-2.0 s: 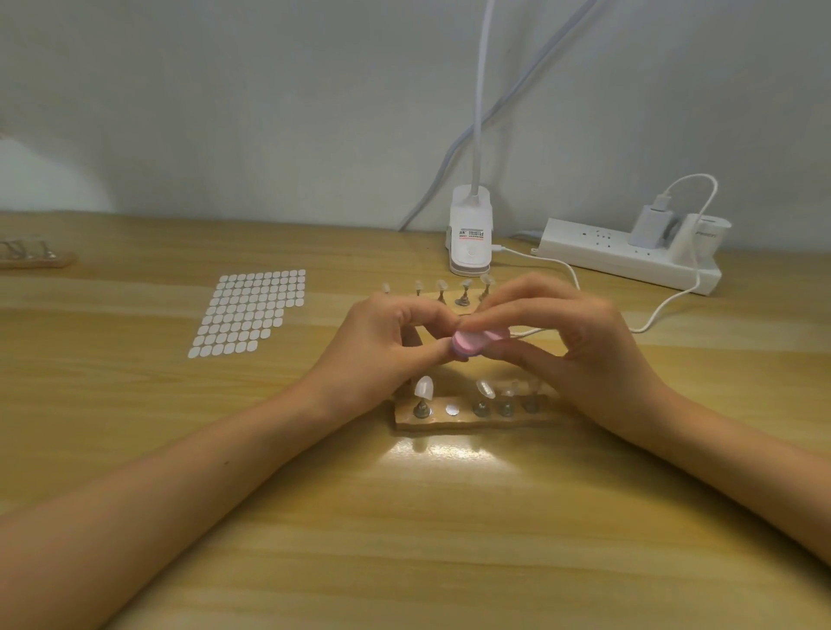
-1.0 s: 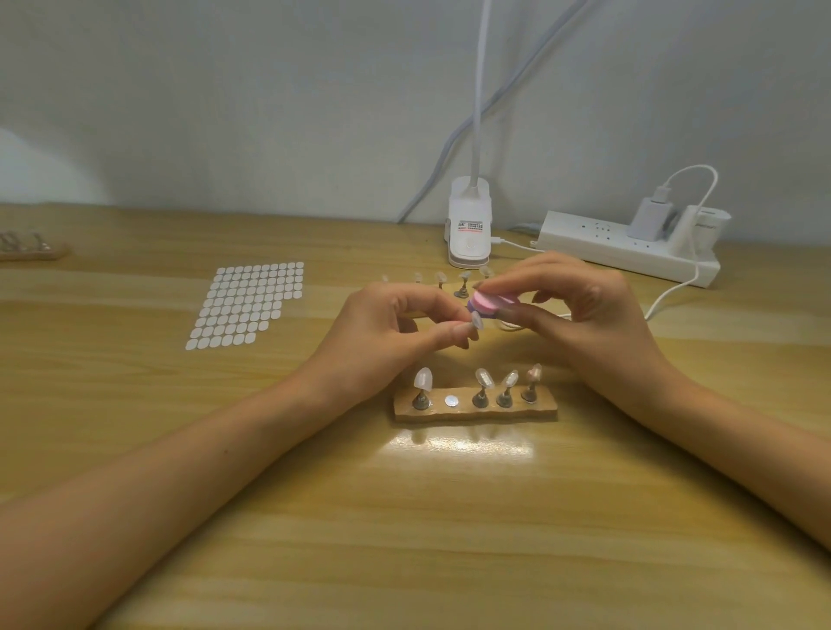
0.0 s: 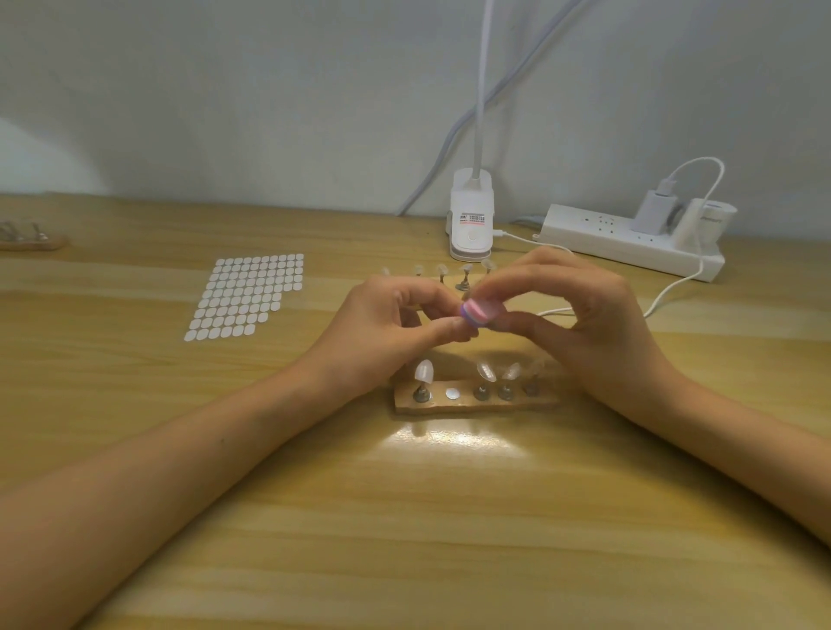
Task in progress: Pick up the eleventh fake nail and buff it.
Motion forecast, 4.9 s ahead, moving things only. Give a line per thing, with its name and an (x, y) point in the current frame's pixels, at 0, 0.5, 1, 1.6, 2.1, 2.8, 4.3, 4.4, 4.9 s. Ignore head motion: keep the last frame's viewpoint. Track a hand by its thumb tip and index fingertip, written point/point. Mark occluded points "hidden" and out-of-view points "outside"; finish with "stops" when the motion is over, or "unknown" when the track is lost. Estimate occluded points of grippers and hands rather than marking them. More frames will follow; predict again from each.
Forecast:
pink and purple nail buffer: (480, 312) (482, 304) (490, 300) (477, 317) (485, 304) (486, 303) (503, 283) (484, 312) (479, 305)
right hand: (486, 315)/(475, 296) (490, 308)/(478, 291) (494, 304)/(482, 286) (487, 315)/(481, 299) (489, 308)/(488, 296) (488, 313)/(490, 300) (501, 296)/(497, 279) (489, 313)/(483, 293) (489, 316)/(476, 289)

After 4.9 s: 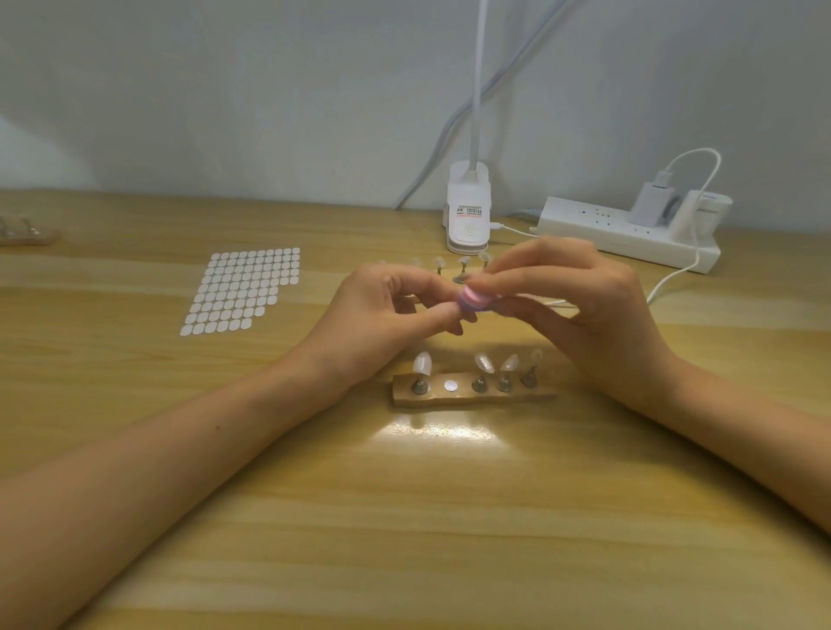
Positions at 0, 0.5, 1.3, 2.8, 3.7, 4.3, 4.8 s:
pink and purple nail buffer: (476, 297) (485, 294) (485, 295) (499, 292) (481, 296) (467, 315) (475, 306)
left hand: (464, 309)/(469, 319) (468, 309)/(474, 316) (468, 309)/(474, 317) (461, 282)/(464, 286) (471, 315)/(461, 315) (474, 318)/(459, 320) (472, 323)/(454, 322)
right hand: (487, 308)/(473, 282) (493, 302)/(479, 278) (497, 299)/(482, 276) (504, 299)/(493, 263) (488, 308)/(474, 276) (477, 317)/(465, 297) (483, 310)/(467, 282)

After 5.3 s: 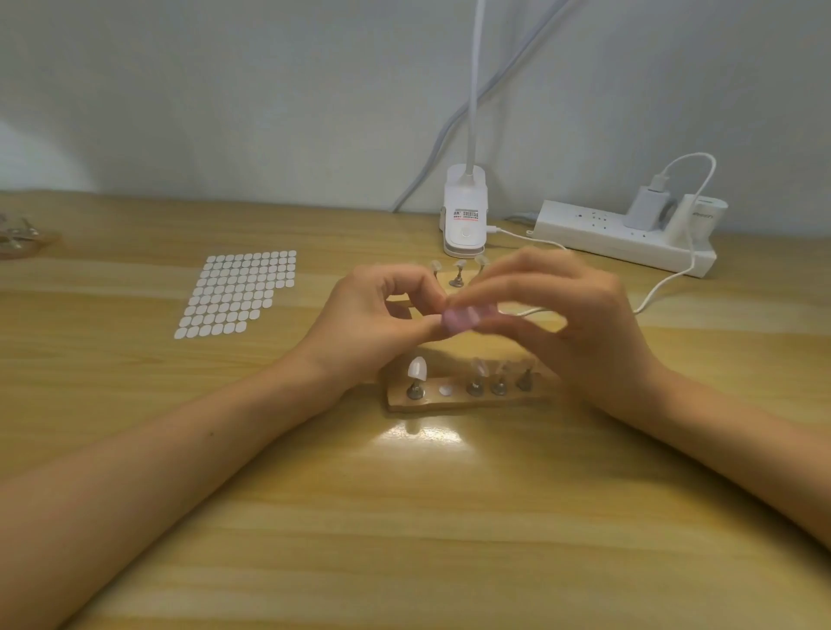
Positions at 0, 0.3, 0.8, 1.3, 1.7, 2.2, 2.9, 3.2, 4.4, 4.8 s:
pink and purple nail buffer: (465, 317) (483, 293) (472, 303) (479, 297) (458, 327) (454, 333) (467, 308) (456, 321) (473, 299) (460, 317)
right hand: (471, 320)/(459, 300) (491, 293)/(482, 275) (477, 313)/(466, 290) (483, 303)/(472, 283) (469, 320)/(457, 302) (467, 322)/(455, 302) (475, 308)/(461, 284) (470, 312)/(455, 291) (477, 305)/(465, 285) (468, 313)/(455, 296)

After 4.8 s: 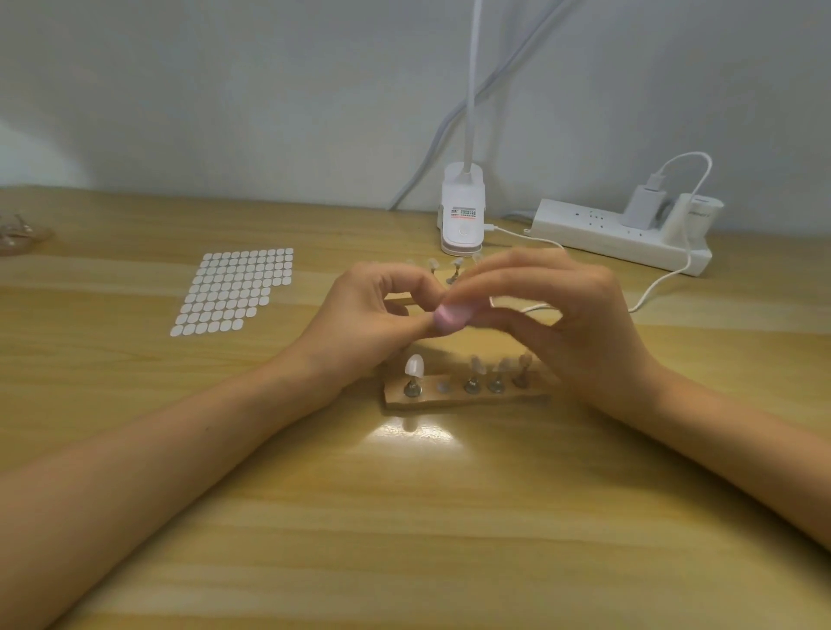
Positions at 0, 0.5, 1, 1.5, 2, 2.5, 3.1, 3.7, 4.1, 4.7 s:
pink and purple nail buffer: (457, 314) (459, 304) (464, 302) (469, 297) (475, 289) (478, 292) (477, 315) (494, 278) (503, 272) (493, 287)
clear fake nail on metal peg: hidden hidden hidden hidden (462, 305) (464, 308) (466, 310) (469, 313) (465, 293) (446, 297)
left hand: (464, 326)/(452, 325) (468, 326)/(459, 322) (465, 320)/(451, 320) (467, 319)/(458, 315) (466, 322)/(463, 318) (467, 327)/(458, 324) (456, 320)/(453, 322) (464, 320)/(465, 324) (464, 304)/(463, 299) (458, 312)/(445, 303)
right hand: (465, 311)/(453, 294) (469, 303)/(455, 282) (470, 305)/(459, 282) (480, 301)/(465, 279) (482, 301)/(471, 276) (483, 301)/(473, 274) (477, 314)/(467, 295) (490, 287)/(481, 265) (497, 278)/(491, 257) (497, 295)/(486, 271)

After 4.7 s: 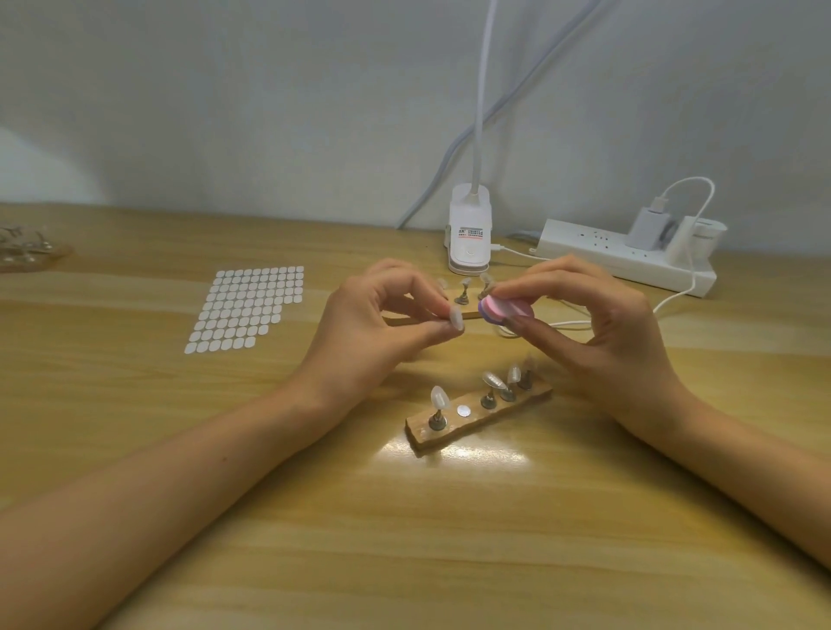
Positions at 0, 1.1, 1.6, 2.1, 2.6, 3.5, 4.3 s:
pink and purple nail buffer: (503, 309) (478, 327) (481, 326) (484, 309) (499, 300) (471, 341) (531, 310)
clear fake nail on metal peg: (456, 318) hidden hidden (465, 325) (467, 331) hidden (492, 404)
left hand: (468, 333)/(455, 324) (476, 339)/(456, 342) (474, 345)/(460, 344) (481, 338)/(457, 337) (482, 345)/(456, 342) (491, 348)/(465, 348) (505, 422)/(499, 400)
right hand: (506, 317)/(495, 294) (481, 328)/(470, 305) (481, 328)/(472, 310) (483, 317)/(476, 299) (494, 310)/(488, 290) (475, 336)/(465, 320) (536, 311)/(524, 299)

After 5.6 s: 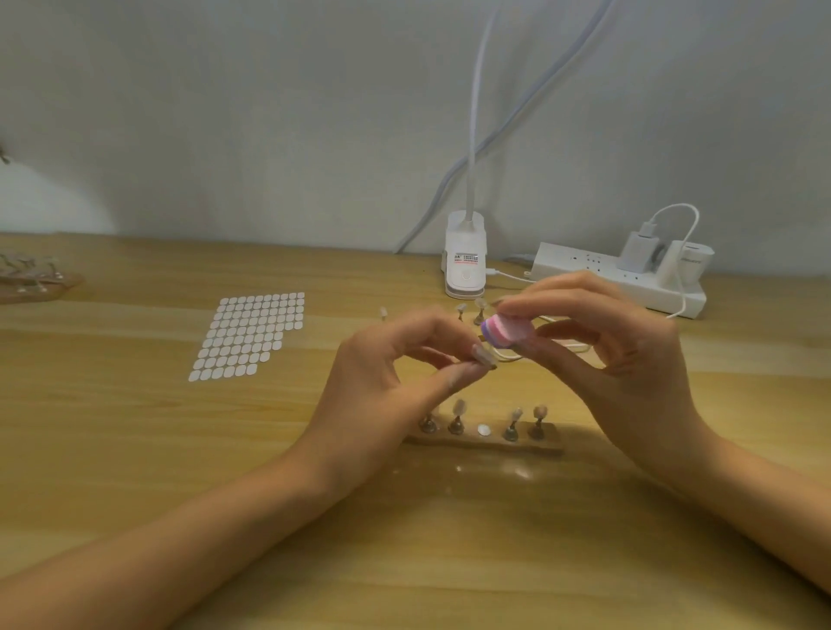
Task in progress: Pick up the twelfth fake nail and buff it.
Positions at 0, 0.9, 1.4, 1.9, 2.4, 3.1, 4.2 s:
pink and purple nail buffer: (505, 330) (492, 346) (509, 321) (486, 359) (473, 388) (481, 375) (487, 377)
left hand: (483, 370)/(484, 355) (472, 367)/(481, 358) (482, 370)/(488, 380) (491, 370)/(487, 386) (491, 377)/(490, 394) (499, 372)/(499, 387) (481, 358)/(491, 364)
right hand: (515, 335)/(504, 300) (502, 354)/(491, 316) (515, 334)/(506, 304) (499, 359)/(487, 327) (493, 370)/(480, 339) (501, 365)/(488, 332) (504, 365)/(493, 326)

